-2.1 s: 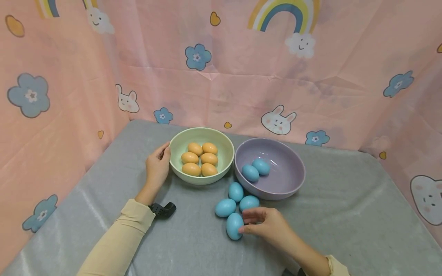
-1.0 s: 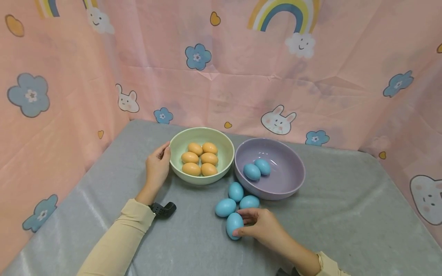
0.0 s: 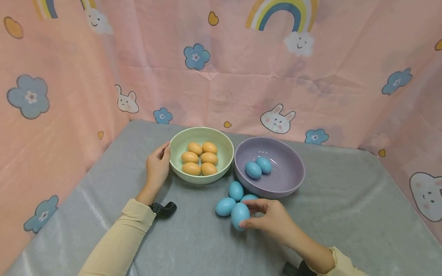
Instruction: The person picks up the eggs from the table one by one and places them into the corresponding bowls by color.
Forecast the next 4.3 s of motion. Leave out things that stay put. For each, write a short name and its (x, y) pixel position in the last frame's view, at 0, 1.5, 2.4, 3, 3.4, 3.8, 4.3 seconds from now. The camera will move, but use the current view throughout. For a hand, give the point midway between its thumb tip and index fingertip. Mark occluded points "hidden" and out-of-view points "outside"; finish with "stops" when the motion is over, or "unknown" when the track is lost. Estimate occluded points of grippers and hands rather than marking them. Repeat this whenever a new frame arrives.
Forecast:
blue egg: (240, 216) (270, 167) (276, 160) (276, 158) (275, 158) (270, 160) (269, 161)
right hand: (246, 212) (277, 162) (282, 156) (283, 155) (281, 155) (277, 157) (276, 158)

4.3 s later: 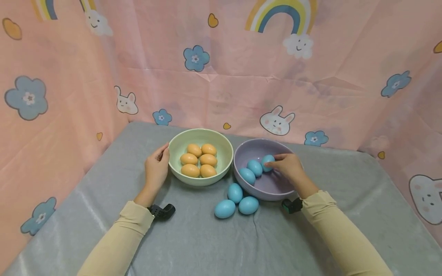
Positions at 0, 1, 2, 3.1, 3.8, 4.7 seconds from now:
right hand: (276, 160) (275, 156) (265, 196) (262, 207) (262, 206) (257, 207)

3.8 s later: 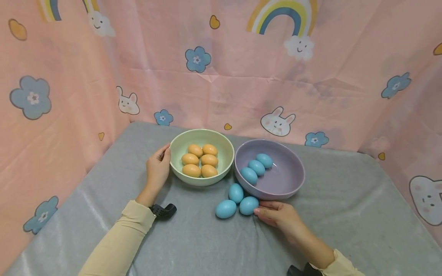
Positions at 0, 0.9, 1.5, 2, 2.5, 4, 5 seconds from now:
blue egg: (249, 205) (246, 209) (247, 213) (247, 211) (249, 208) (267, 174) (265, 175)
right hand: (263, 206) (258, 207) (256, 209) (257, 208) (260, 203) (278, 170) (274, 171)

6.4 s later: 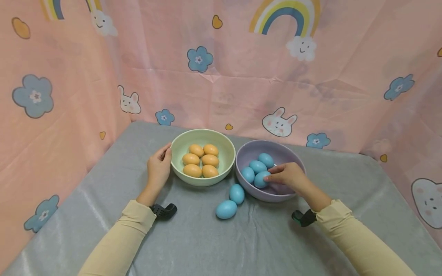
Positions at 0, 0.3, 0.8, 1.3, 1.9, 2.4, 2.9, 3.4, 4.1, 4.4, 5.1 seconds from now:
blue egg: (227, 209) (227, 209) (227, 209) (227, 209) (227, 209) (226, 210) (225, 211) (222, 215) (227, 209) (233, 200) (249, 185)
right hand: (271, 175) (272, 173) (262, 174) (248, 191) (235, 204) (232, 207) (232, 208) (231, 214) (235, 208) (242, 199) (257, 183)

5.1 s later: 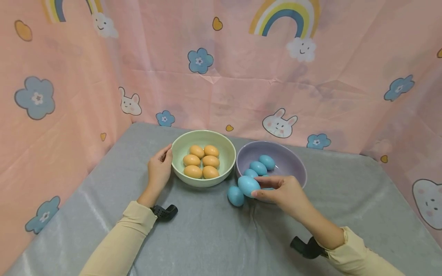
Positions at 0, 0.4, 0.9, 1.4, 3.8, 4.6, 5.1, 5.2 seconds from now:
blue egg: (249, 186) (257, 181) (266, 177) (271, 172) stops
right hand: (258, 184) (265, 179) (274, 174) (277, 171) (280, 171) (279, 174) (271, 173) (268, 177)

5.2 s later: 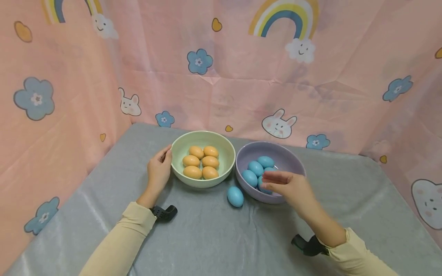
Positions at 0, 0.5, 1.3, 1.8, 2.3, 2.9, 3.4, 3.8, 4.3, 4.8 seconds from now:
blue egg: (235, 197) (235, 197) (235, 197) (235, 197) (231, 198) (229, 199) (232, 186) (249, 173) (265, 164) (278, 162)
right hand: (267, 177) (253, 203) (246, 207) (245, 203) (239, 200) (237, 196) (241, 184) (256, 169) (273, 161) (286, 159)

